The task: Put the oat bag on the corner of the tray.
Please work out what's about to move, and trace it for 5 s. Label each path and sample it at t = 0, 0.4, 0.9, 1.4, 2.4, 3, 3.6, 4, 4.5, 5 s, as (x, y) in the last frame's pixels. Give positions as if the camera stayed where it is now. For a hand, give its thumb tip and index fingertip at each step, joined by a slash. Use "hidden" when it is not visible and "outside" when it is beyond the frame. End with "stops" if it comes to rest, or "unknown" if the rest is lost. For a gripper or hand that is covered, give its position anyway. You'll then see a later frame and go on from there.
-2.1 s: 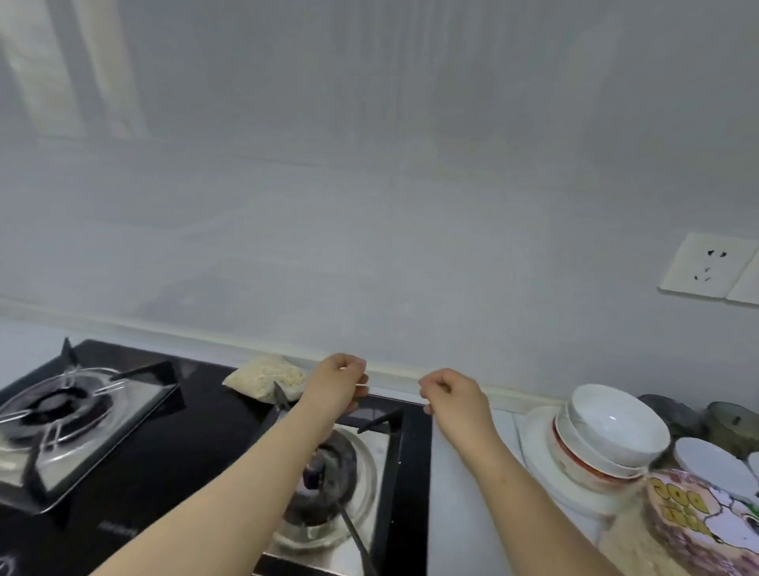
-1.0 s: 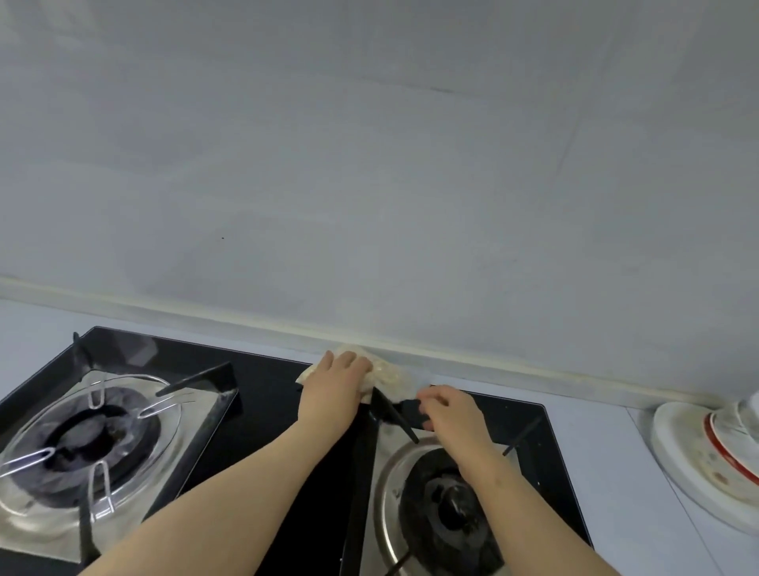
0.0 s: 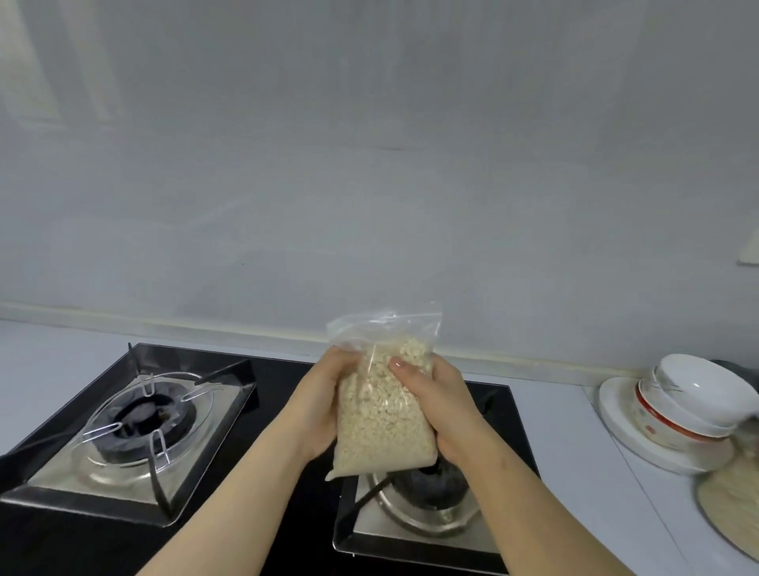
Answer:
clear zip bag of oats: (384, 401) (547, 389) outside outside outside outside outside outside outside outside
left hand: (366, 351)/(381, 360) (497, 308)/(519, 325) outside outside outside outside outside outside outside outside
right hand: (388, 358)/(386, 356) (577, 340)/(546, 346) outside outside outside outside outside outside outside outside

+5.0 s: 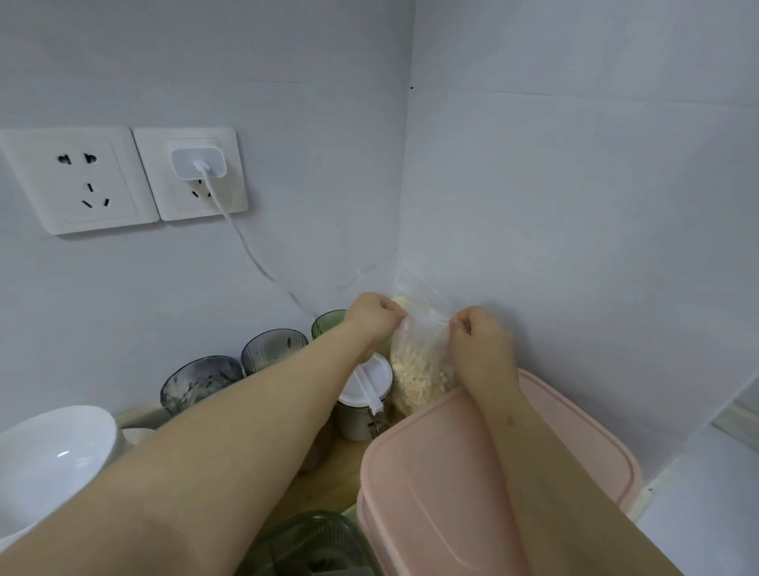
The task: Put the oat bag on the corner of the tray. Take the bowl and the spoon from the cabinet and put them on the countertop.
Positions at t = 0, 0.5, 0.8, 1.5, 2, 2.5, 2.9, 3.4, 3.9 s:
left hand: (401, 311)/(405, 317) (427, 338)/(433, 308) (409, 338)/(429, 315) (134, 344)/(168, 319) unknown
right hand: (462, 318)/(450, 324) (486, 336)/(477, 311) (472, 335)/(469, 318) (214, 324)/(203, 321) unknown

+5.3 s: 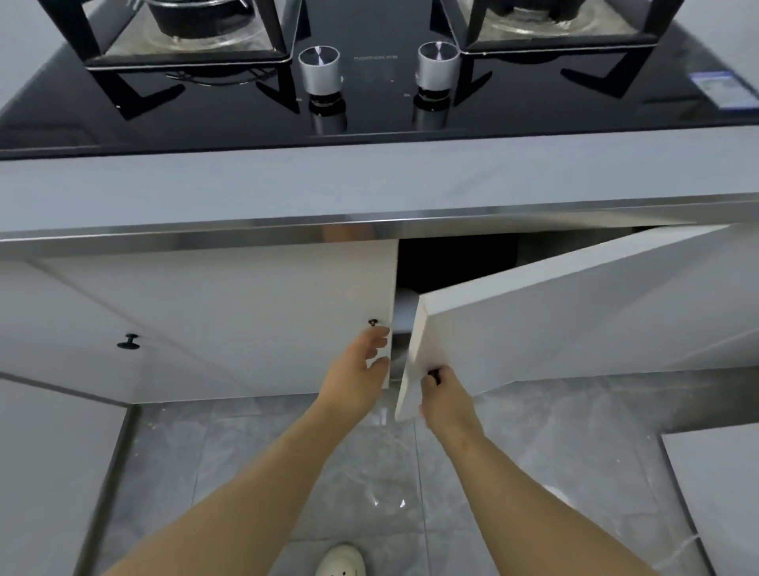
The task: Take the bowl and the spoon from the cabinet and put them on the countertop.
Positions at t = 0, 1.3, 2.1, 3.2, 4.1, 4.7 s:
white cabinet door, right-hinged: (557, 318) (615, 382) stops
white cabinet door, left-hinged: (249, 327) (249, 327) (248, 333) (101, 490) outside outside
metal spoon: hidden hidden hidden (311, 259) (311, 259) (331, 238)
left hand: (379, 355)/(389, 328) (654, 529)/(687, 532) (314, 310)/(305, 218) outside (299, 315)/(307, 308) (328, 271)/(323, 272)
right hand: (428, 376)/(419, 381) outside (371, 272)/(389, 225) (227, 509)/(205, 470) (371, 345)/(360, 341) (375, 319)/(366, 315)

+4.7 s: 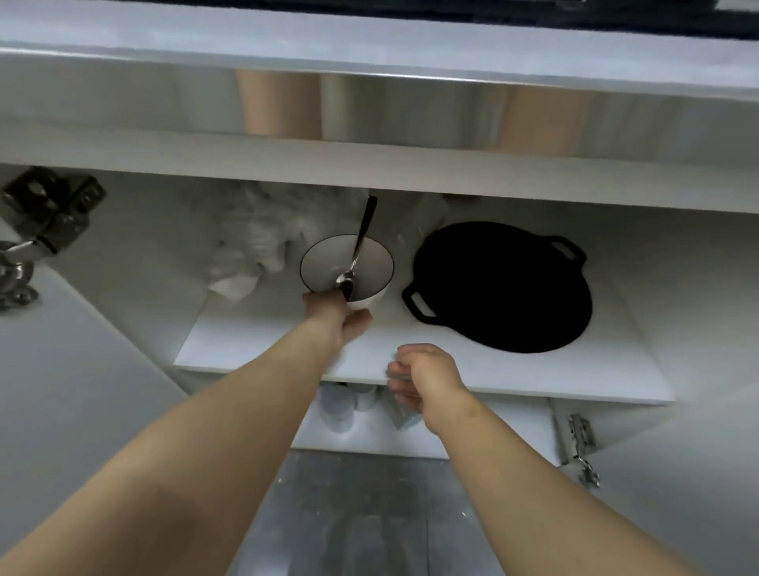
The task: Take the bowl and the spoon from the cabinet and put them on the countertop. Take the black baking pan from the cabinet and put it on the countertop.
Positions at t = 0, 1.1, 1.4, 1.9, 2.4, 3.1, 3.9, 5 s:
white bowl with dark rim: (347, 270) outside hidden hidden outside outside outside outside
metal spoon: (358, 247) hidden hidden hidden hidden outside hidden hidden

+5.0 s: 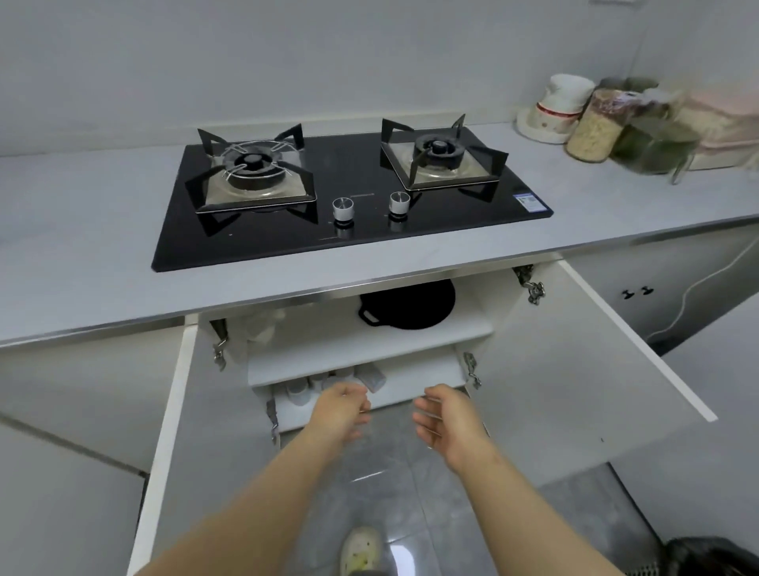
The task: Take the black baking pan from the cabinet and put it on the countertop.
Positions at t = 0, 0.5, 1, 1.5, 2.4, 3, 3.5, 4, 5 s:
round black baking pan: (408, 303) (408, 303) (408, 303) (410, 298) (389, 365) (402, 451) (414, 411) (248, 324) (65, 263)
left hand: (360, 394)/(367, 390) (372, 356)/(376, 356) (378, 335)/(382, 333) (381, 323)/(386, 325) (366, 407)/(362, 390) (349, 537)/(346, 521) (350, 557)/(351, 518) (141, 490)/(131, 446) outside
right hand: (427, 393)/(422, 392) (436, 350)/(434, 348) (436, 359)/(433, 360) (434, 351)/(431, 351) (424, 381)/(417, 381) (450, 500)/(441, 484) (492, 483)/(497, 472) (317, 379)/(316, 374) (101, 279)/(95, 273)

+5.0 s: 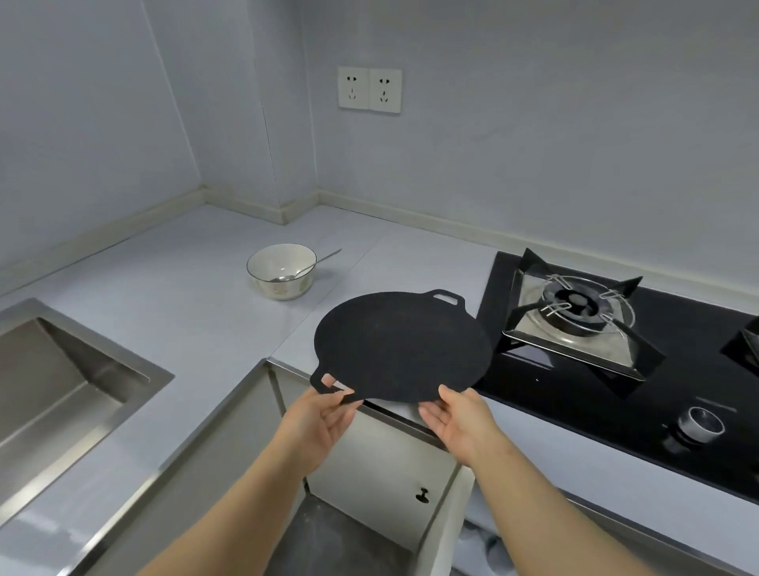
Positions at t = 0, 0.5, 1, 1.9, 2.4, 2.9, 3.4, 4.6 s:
white cabinet door, left-hinged: (448, 528) (448, 528) (448, 528) outside outside outside outside outside
round black baking pan: (402, 346) (403, 323) (401, 325) (401, 325) (401, 325) (401, 325) (401, 325) hidden
left hand: (343, 399)/(342, 376) (361, 367)/(362, 370) (368, 383)/(360, 385) outside outside outside (676, 575)/outside outside
right hand: (434, 388)/(433, 381) (436, 369)/(432, 372) (444, 388)/(441, 384) outside outside outside outside outside

